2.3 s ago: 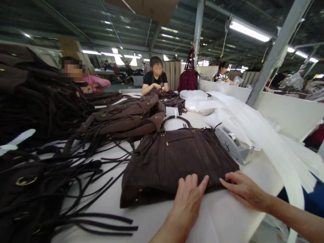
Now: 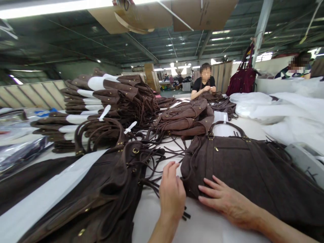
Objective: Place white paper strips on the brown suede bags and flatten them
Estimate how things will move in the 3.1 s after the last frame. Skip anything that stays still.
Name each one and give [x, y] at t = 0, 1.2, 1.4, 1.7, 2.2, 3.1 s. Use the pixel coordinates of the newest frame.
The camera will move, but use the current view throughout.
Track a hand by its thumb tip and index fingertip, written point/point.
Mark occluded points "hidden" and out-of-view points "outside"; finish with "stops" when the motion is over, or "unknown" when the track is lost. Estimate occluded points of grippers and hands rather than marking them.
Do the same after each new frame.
brown suede handbag: [243, 174] [239, 164] [240, 163] [244, 166] [245, 170] [250, 170]
left hand: [183, 177]/[185, 166] [204, 174]/[207, 163] [204, 176]/[206, 164] [209, 181]/[210, 168] [210, 184]/[211, 169] [226, 200]/[242, 192]
right hand: [218, 207]/[200, 201] [263, 194]/[262, 173] [264, 197]/[262, 174] [270, 200]/[267, 176] [272, 200]/[268, 177] [273, 207]/[264, 182]

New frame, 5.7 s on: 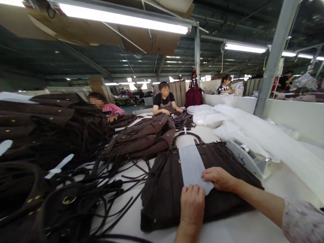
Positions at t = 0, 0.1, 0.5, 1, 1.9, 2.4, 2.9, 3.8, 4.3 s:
white paper strip: [193, 167] [194, 167] [203, 183] [199, 174] [197, 177] [191, 176] [191, 177] [198, 195] [198, 180]
left hand: [201, 191]/[201, 194] [199, 193]/[200, 197] [203, 207]/[206, 200] [197, 221]/[202, 202] [199, 225]/[204, 209] unknown

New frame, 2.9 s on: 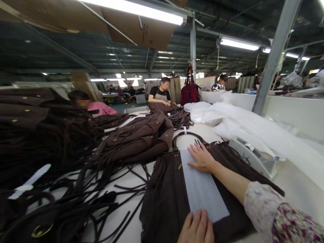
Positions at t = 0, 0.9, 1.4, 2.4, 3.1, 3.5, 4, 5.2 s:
white paper strip: [202, 188] [211, 195] [208, 183] [212, 191] [207, 188] [205, 186] [202, 178] [199, 165]
left hand: [208, 229]/[210, 223] [216, 232]/[219, 229] [223, 226]/[224, 221] [211, 226]/[212, 233] [201, 212]/[203, 215] [200, 212]/[201, 214] [206, 198]/[208, 192] [205, 181]/[206, 169]
right hand: [189, 162]/[189, 148] [254, 235]/[236, 225] [247, 239]/[242, 238] [243, 222]/[234, 218] [225, 196]/[219, 174] [221, 195]/[215, 193] [219, 194]/[214, 190] [253, 142]/[257, 146]

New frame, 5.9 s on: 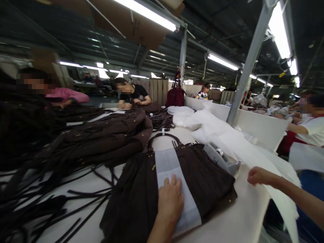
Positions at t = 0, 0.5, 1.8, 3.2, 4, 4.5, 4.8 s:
white paper strip: [174, 181] [172, 182] [171, 179] [172, 170] [175, 184] [177, 190] [178, 189]
piece of clear tape: [250, 183] [176, 170] [175, 163] [179, 171] stops
piece of clear tape: hidden hidden hidden [229, 155] [253, 191] [162, 177] [161, 177]
left hand: [178, 190]/[181, 179] [181, 194]/[181, 180] [181, 193]/[184, 184] [175, 185]/[180, 174] [176, 192]/[178, 188] [178, 196]/[178, 188] [180, 196]/[177, 189]
right hand: [247, 178]/[253, 180] [174, 167]/[178, 169] [176, 156]/[178, 155] [224, 148]/[226, 153] [244, 183]/[251, 186] [161, 173]/[163, 172] [161, 171]/[163, 172]

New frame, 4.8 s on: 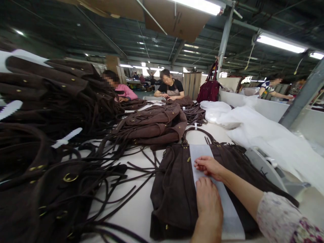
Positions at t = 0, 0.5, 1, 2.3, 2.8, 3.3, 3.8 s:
white paper strip: [213, 184] [212, 183] [211, 180] [212, 183] [214, 186] [214, 192] [214, 192]
piece of clear tape: [196, 167] [196, 166] [196, 160] [195, 162] [195, 167] [198, 174] [198, 174]
left hand: [214, 192]/[211, 183] [216, 193]/[212, 178] [217, 195]/[212, 185] [216, 195]/[213, 180] [219, 196]/[213, 184] [218, 199]/[215, 189] [152, 186]/[156, 183]
right hand: [195, 161]/[197, 163] [194, 161]/[195, 163] [194, 154]/[195, 155] [193, 159]/[194, 158] [192, 160]/[193, 156] [219, 185]/[217, 190] [167, 223]/[166, 195]

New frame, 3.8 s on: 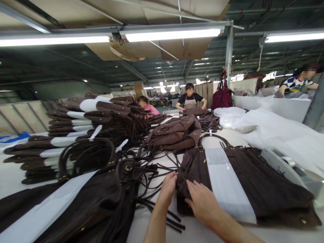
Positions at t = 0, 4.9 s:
brown suede handbag: [233, 185] [216, 159]
left hand: [177, 175]/[179, 174] [272, 183]/[287, 177]
right hand: [189, 199]/[187, 181] [286, 170]/[280, 173]

